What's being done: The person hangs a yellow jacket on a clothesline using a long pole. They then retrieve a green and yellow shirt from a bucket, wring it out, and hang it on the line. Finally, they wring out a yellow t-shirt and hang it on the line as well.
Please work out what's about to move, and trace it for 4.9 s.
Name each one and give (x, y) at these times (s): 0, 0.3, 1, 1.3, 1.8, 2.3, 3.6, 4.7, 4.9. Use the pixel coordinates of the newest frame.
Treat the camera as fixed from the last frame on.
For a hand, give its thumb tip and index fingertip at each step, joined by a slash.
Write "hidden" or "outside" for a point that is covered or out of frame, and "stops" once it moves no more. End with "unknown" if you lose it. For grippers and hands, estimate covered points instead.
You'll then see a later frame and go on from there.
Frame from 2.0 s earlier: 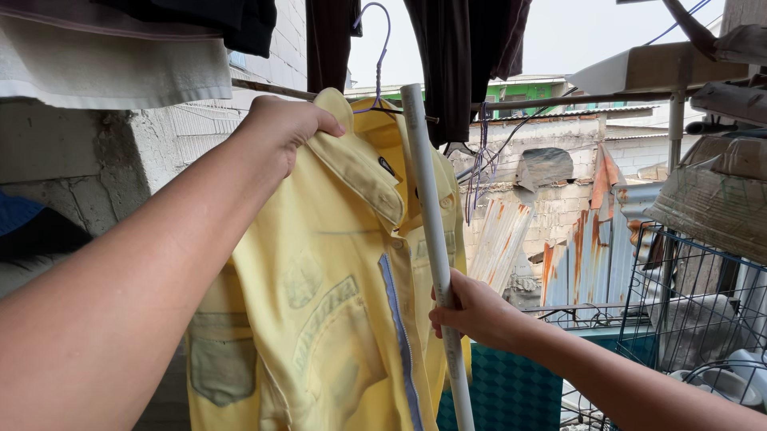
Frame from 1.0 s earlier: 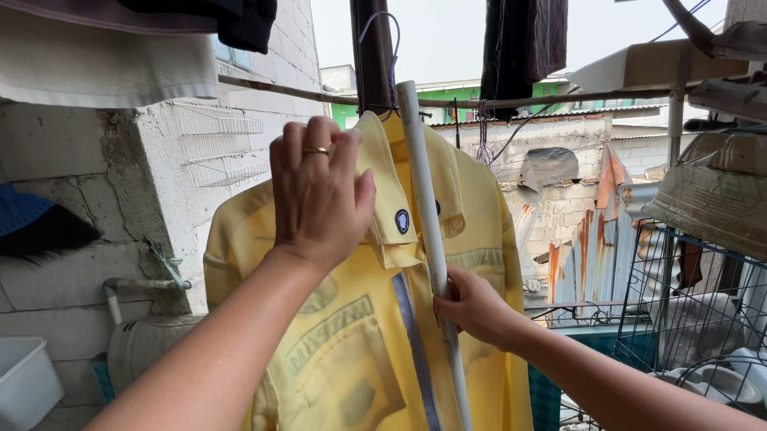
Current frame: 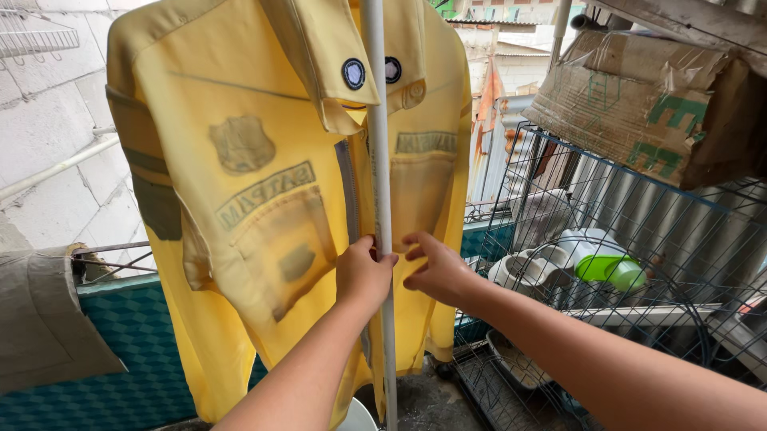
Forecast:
yellow jacket on a hanger: (318, 204) (327, 207) (324, 143) outside hidden hidden hidden hidden hidden
long white pole: (383, 221) (396, 247) (386, 214) (380, 163) (333, 83) (295, 25) outside outside outside
left hand: (394, 257)/(385, 251) (406, 260)/(398, 257) (393, 201)/(384, 199) (384, 73)/(373, 71) (346, 104)/(351, 123) outside (426, 108)/(414, 144) outside/(268, 4) outside
right hand: (408, 283)/(405, 243) (401, 323)/(403, 294) (390, 279)/(402, 282) (365, 176)/(380, 187) outside outside outside outside outside

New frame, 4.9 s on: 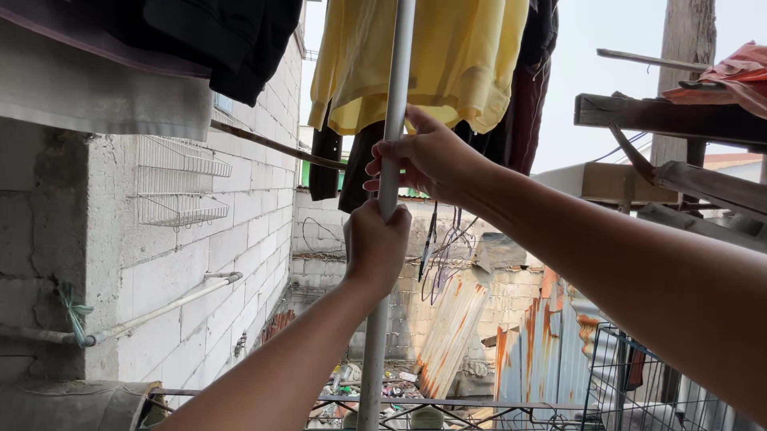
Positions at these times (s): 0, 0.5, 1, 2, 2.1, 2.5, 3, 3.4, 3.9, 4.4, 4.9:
yellow jacket on a hanger: (425, 57) outside outside (325, 28) (325, 25) (353, 23) (353, 23) (353, 23) hidden hidden hidden
long white pole: (387, 210) (394, 146) (388, 125) (376, 161) (377, 160) (389, 157) (414, 189) (499, 235) (633, 335) (681, 419) outside
left hand: (405, 207)/(401, 227) (408, 136)/(405, 158) (410, 90)/(403, 110) (396, 118)/(390, 135) (396, 124)/(390, 140) (404, 136)/(403, 156) (432, 246)/(424, 255) (488, 332)/(457, 294) (551, 389)/(526, 333) (569, 410)/(548, 353) outside/(555, 416)
right hand: (383, 145)/(391, 110) (388, 77)/(386, 58) (381, 35)/(394, 20) (370, 64)/(392, 46) (372, 68)/(392, 50) (381, 83)/(396, 64) (394, 123)/(405, 121) (485, 158)/(498, 155) (617, 295)/(633, 291) (659, 406)/(666, 405) outside

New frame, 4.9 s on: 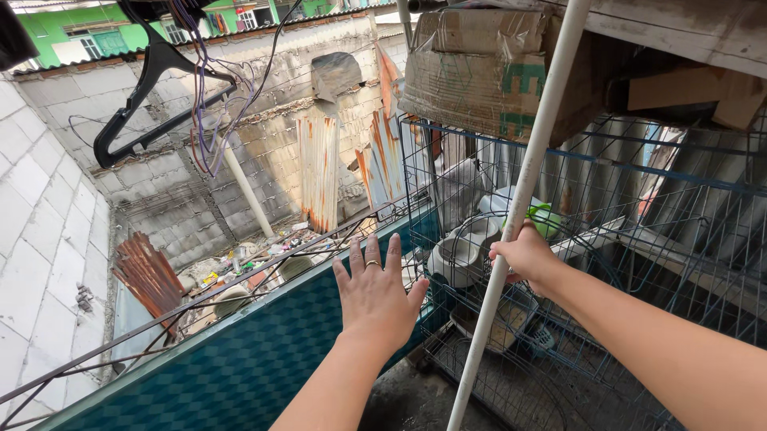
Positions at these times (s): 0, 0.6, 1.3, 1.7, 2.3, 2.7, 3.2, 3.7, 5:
long white pole: (518, 215) (515, 213) (517, 211) (534, 427) stops
left hand: (423, 281)/(390, 234) (413, 281)/(375, 238) (405, 279)/(366, 238) (373, 277)/(327, 237) outside/(86, 417) outside outside outside outside
right hand: (494, 246)/(504, 234) (496, 244)/(503, 241) (492, 236)/(509, 236) (533, 182)/(555, 180) (366, 371)/(378, 329) outside/(339, 405) outside outside outside

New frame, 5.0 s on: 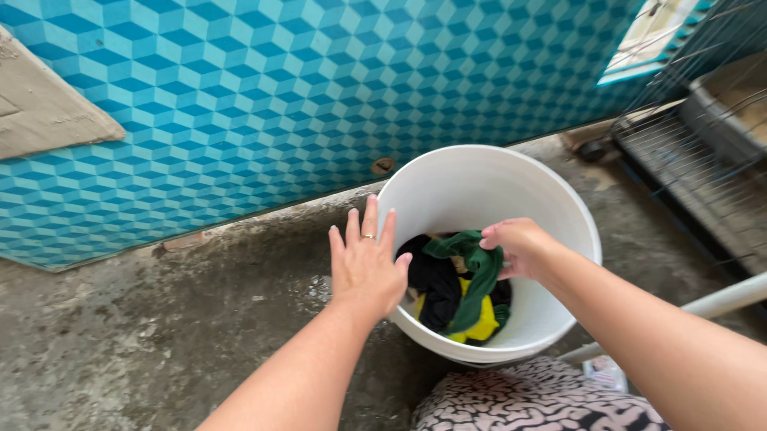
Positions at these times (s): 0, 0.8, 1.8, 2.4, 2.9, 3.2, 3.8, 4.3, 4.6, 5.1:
green and yellow shirt: (470, 293) outside hidden hidden hidden hidden hidden hidden hidden hidden
left hand: (408, 257)/(389, 206) (592, 281)/(532, 185) unknown
right hand: (486, 244)/(485, 233) outside unknown

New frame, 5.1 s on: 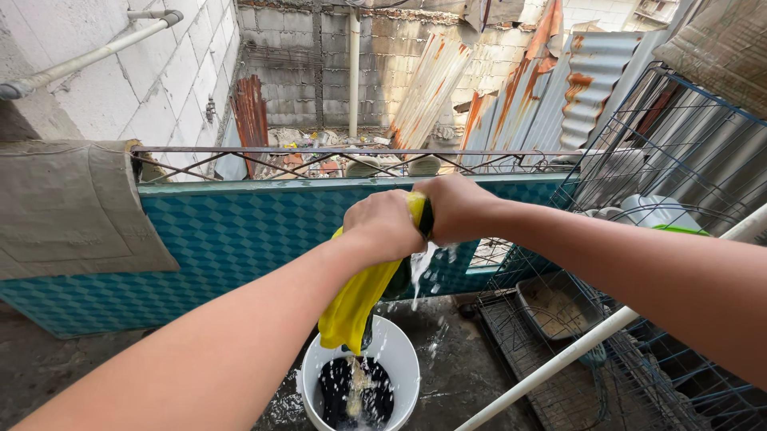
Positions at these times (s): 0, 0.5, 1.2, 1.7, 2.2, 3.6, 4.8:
green and yellow shirt: (383, 257) (373, 240) (413, 196) (407, 212) (424, 156) (378, 149) (360, 159)
left hand: (421, 246)/(405, 216) (408, 254)/(398, 222) (429, 160)/(426, 153) (427, 170)/(404, 150) (429, 199)/(431, 208) (426, 166)/(422, 152) (419, 162)/(409, 161)
right hand: (435, 238)/(422, 214) (429, 263)/(425, 236) (375, 222)/(382, 211) (361, 220)/(373, 213) (409, 132)/(406, 134) (465, 111)/(401, 151) (437, 184)/(392, 189)

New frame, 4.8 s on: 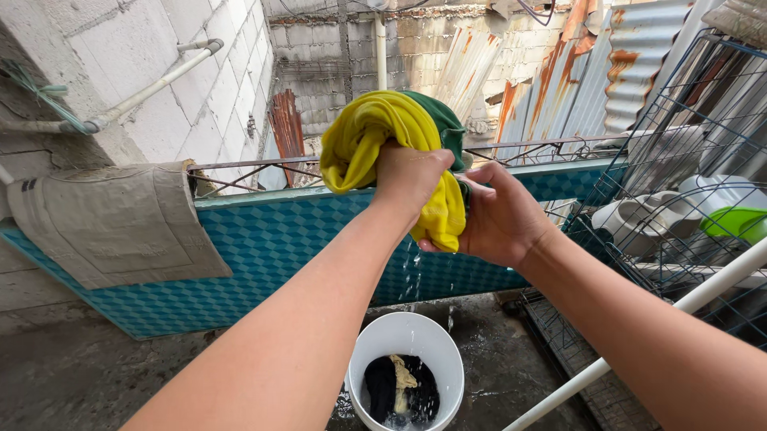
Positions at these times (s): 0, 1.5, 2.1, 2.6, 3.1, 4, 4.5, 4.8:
green and yellow shirt: (395, 156) (371, 214) (340, 233) (380, 232) (422, 209) (414, 172) (342, 185) (341, 191)
left hand: (451, 156)/(442, 155) (401, 220)/(393, 218) (355, 209)/(351, 201) (380, 269)/(375, 168) (386, 217)/(332, 137) outside outside (303, 25)/(309, 36)
right hand: (470, 175)/(427, 182) (397, 290)/(395, 255) (424, 251)/(431, 212) (425, 176)/(410, 179) (444, 176)/(424, 159) (450, 205)/(450, 180) (372, 148)/(401, 109) (437, 42)/(418, 75)

